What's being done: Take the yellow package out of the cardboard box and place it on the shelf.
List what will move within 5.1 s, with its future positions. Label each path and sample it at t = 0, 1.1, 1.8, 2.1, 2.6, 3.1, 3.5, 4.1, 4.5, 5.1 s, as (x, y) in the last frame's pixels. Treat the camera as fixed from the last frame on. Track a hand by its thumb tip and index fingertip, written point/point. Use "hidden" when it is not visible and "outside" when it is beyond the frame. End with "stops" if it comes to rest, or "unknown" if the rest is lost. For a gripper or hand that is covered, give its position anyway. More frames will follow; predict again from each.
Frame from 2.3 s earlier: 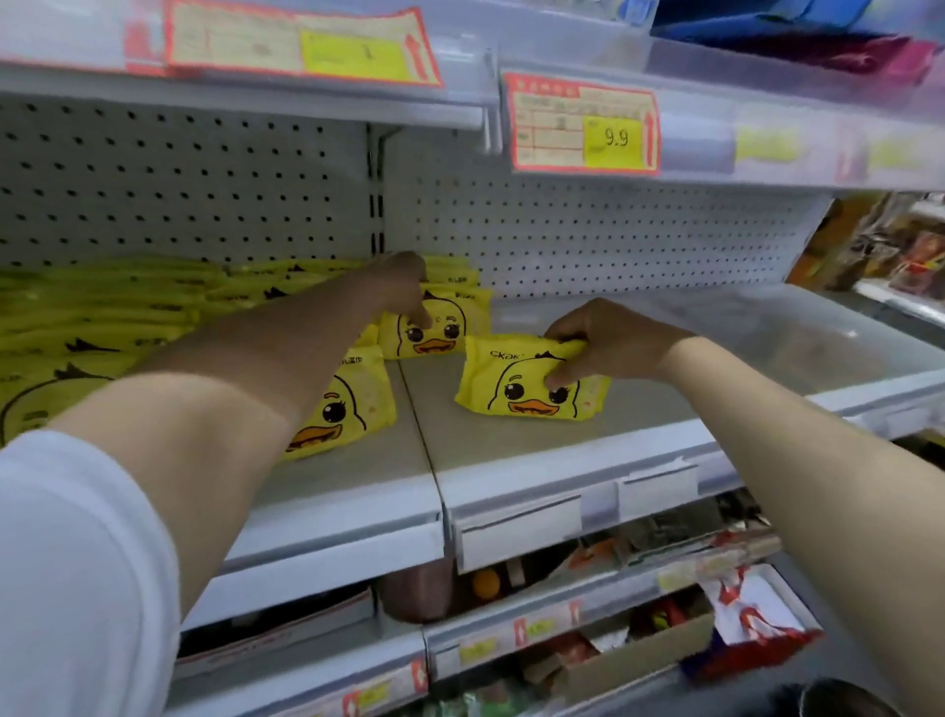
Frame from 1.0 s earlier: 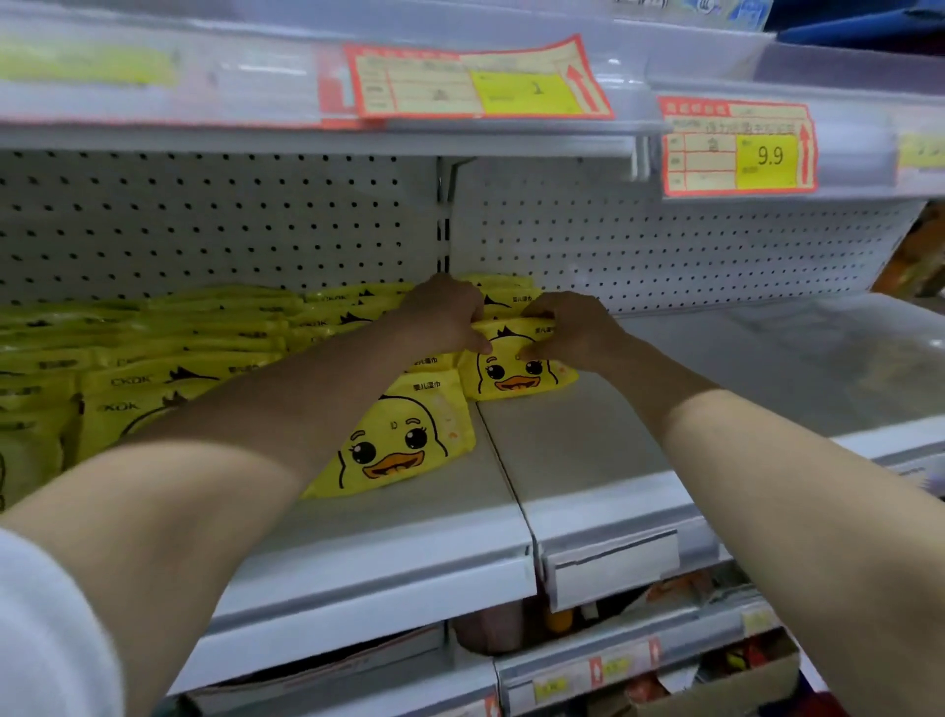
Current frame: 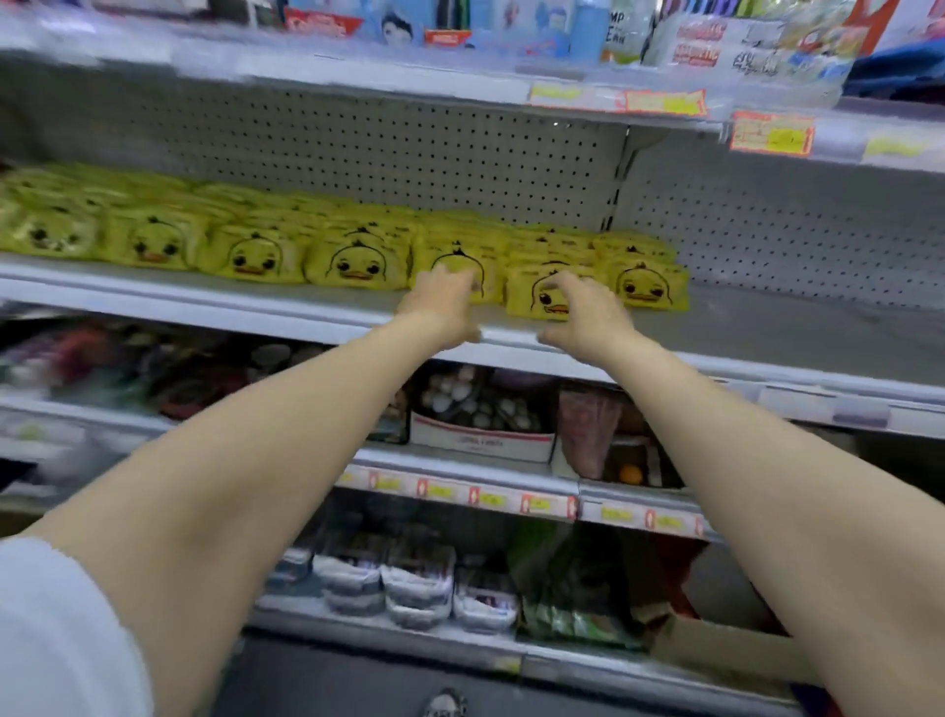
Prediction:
yellow duck wipes pack: hidden (4, 590) (4, 590) (4, 590) (7, 586) outside outside outside (86, 442) (388, 349)
yellow duck wipes pack: hidden (139, 605) (139, 605) (139, 605) (139, 600) (127, 641) (77, 654) (89, 563) (235, 483) (478, 462)
left hand: (483, 336)/(473, 285) outside outside outside outside/(21, 568) outside/(11, 627) outside outside (62, 474)/(75, 446) (380, 370)/(387, 314)
right hand: (538, 335)/(545, 283) outside outside/(4, 524) (32, 587)/(71, 562) (99, 619)/(143, 587) (98, 656)/(154, 619) (49, 656)/(79, 659) (50, 589)/(85, 581) (198, 521)/(238, 511) (465, 488)/(485, 477)

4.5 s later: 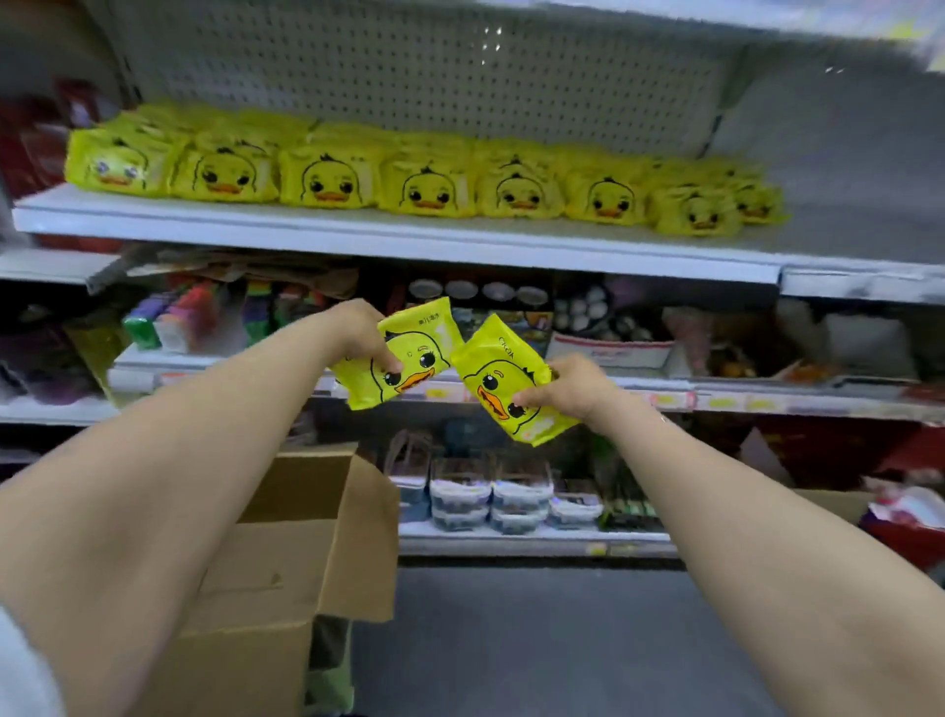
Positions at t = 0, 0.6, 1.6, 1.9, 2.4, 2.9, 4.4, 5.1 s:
yellow duck wipes pack: (399, 355) (627, 259) (775, 201) (754, 205) (767, 189) (770, 192) hidden hidden
yellow duck wipes pack: (512, 381) (723, 341) (822, 231) (801, 220) (767, 224) (771, 224) hidden hidden
left hand: (399, 380)/(384, 360) (637, 274)/(606, 231) (778, 207)/(769, 184) (744, 201)/(737, 198) (794, 188)/(753, 185) (777, 189)/(746, 161) (246, 251)/(206, 194) (100, 205)/(76, 157)
right hand: (512, 407)/(529, 400) (736, 356)/(745, 347) (835, 228)/(849, 219) (820, 214)/(818, 209) (781, 220)/(773, 181) (780, 209)/(776, 178) (291, 229)/(286, 193) (171, 191)/(182, 146)

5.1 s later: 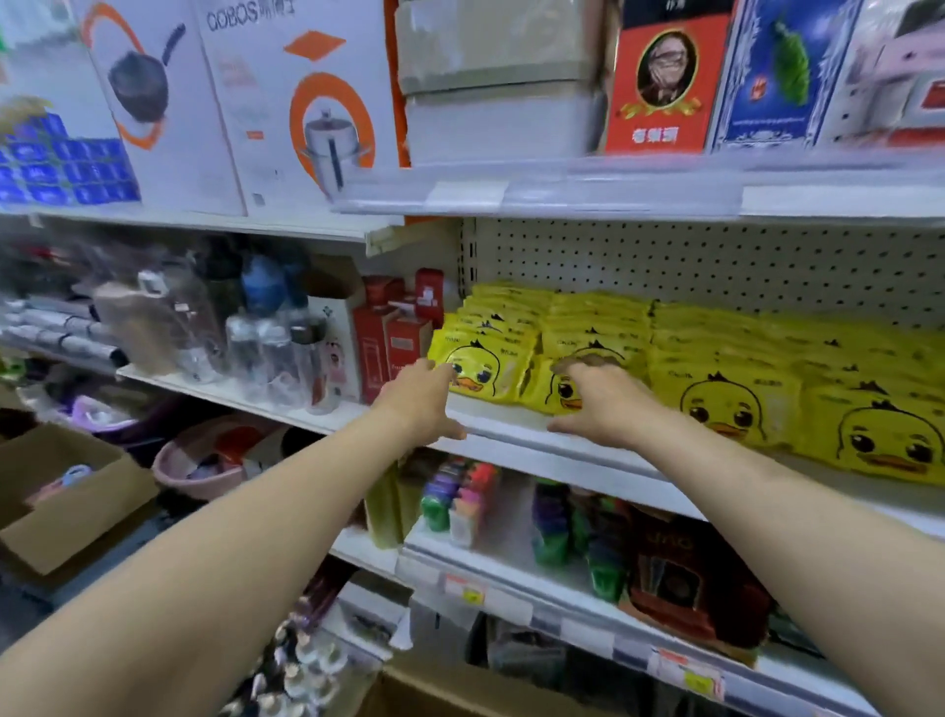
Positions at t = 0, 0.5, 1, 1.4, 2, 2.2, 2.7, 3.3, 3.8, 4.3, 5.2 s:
row of yellow duck wipes packs: (478, 364) (472, 364) (486, 348) (497, 345) (499, 341) (497, 342) (496, 341) (495, 343) (495, 341) (495, 338) (485, 338)
left hand: (468, 434)/(450, 374) (457, 395)/(473, 315) (474, 383)/(484, 291) (479, 372)/(497, 285) (476, 368)/(497, 284) (475, 370)/(498, 286) (477, 370)/(497, 292) (477, 368)/(499, 288) (475, 368)/(498, 289) (477, 366)/(498, 290) (481, 368)/(494, 277)
right hand: (543, 425)/(553, 364) (473, 392)/(495, 335) (489, 379)/(502, 298) (503, 373)/(518, 283) (502, 370)/(518, 286) (502, 370)/(519, 287) (502, 370)/(519, 289) (502, 371)/(517, 289) (501, 370)/(516, 289) (500, 369)/(516, 292) (492, 367)/(515, 289)

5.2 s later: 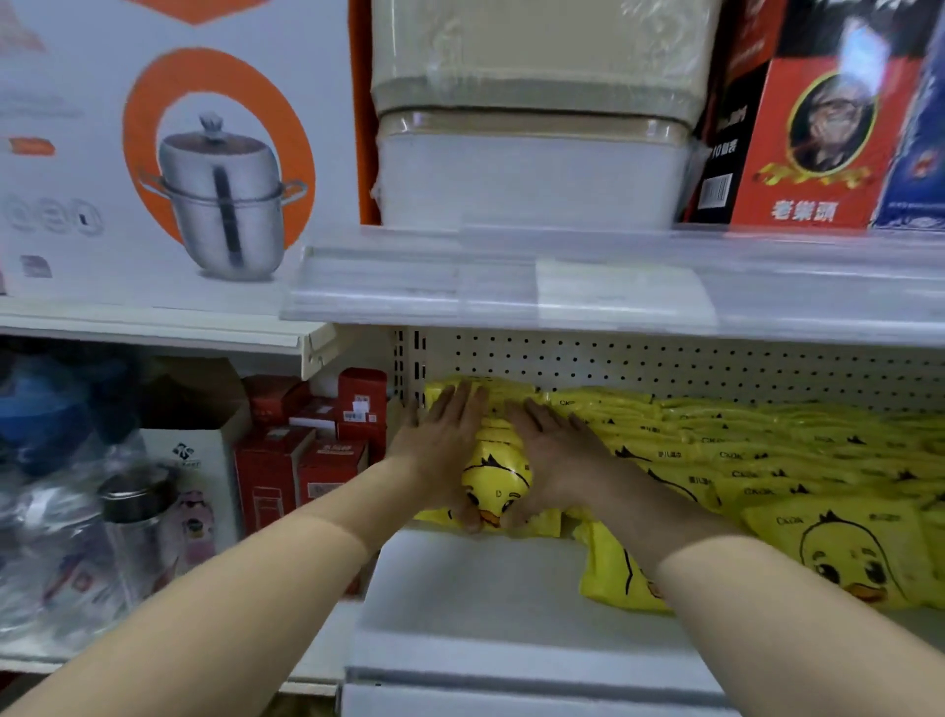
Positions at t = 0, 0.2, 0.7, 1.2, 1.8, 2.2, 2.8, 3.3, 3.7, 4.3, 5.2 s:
row of yellow duck wipes packs: (657, 550) (657, 550) (657, 550) (657, 550) (657, 550) (657, 550) (657, 550) (657, 550) (657, 550) (657, 550) (661, 515)
left hand: (479, 524)/(479, 384) (471, 426)/(426, 373) (431, 369)/(429, 383) (417, 366)/(417, 387) (425, 367)/(431, 384) (436, 359)/(443, 379) (414, 366)/(430, 378) (509, 446)/(457, 367) (483, 529)/(481, 392) (481, 524)/(488, 390) (655, 574)/(635, 418)
right hand: (502, 525)/(508, 398) (531, 401)/(552, 365) (509, 395)/(512, 377) (507, 397)/(509, 376) (510, 392)/(517, 362) (512, 393)/(516, 364) (514, 388)/(517, 362) (504, 481)/(534, 387) (505, 518)/(517, 397) (516, 526)/(516, 397) (667, 558)/(656, 421)

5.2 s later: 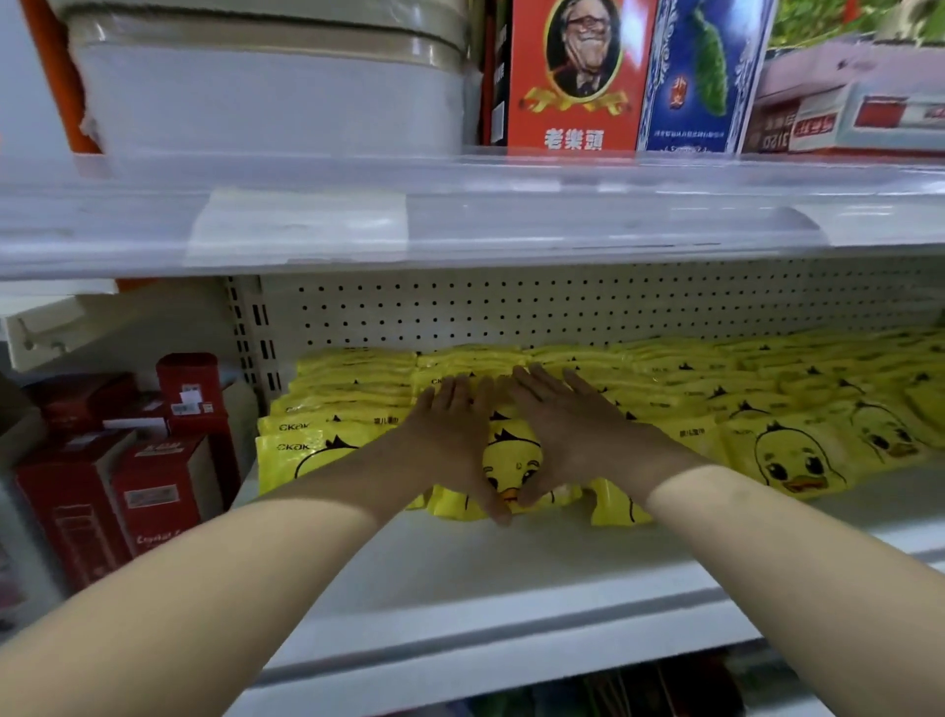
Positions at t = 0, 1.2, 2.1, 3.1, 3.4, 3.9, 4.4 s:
row of yellow duck wipes packs: (505, 463) (497, 432) (499, 431) (498, 432) (496, 443) stops
left hand: (504, 520)/(485, 373) (486, 477)/(479, 352) (482, 476)/(480, 354) (488, 478)/(481, 351) (472, 476)/(456, 347) (464, 487)/(457, 352) (483, 483)/(459, 354)
right hand: (514, 503)/(503, 372) (506, 470)/(488, 351) (506, 474)/(487, 355) (503, 473)/(487, 352) (533, 455)/(527, 337) (534, 474)/(508, 356) (518, 475)/(497, 355)

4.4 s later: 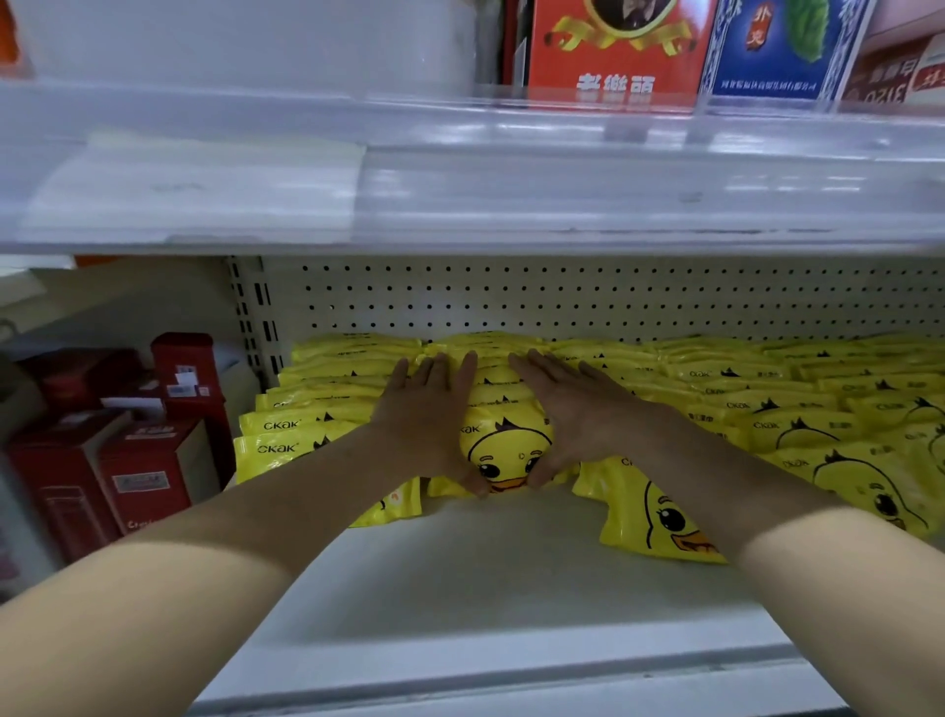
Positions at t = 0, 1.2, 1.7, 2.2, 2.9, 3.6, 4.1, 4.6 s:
left hand: (488, 492)/(471, 347) (489, 342)/(463, 324) (486, 325)/(477, 320) (272, 492)/(285, 362) (306, 513)/(323, 352) (308, 520)/(328, 357) (400, 533)/(378, 343) (631, 622)/(560, 357)
right hand: (528, 486)/(513, 350) (503, 320)/(512, 323) (492, 324)/(506, 326) (344, 450)/(389, 347) (317, 505)/(342, 370) (361, 526)/(354, 373) (476, 501)/(467, 378) (755, 593)/(732, 423)

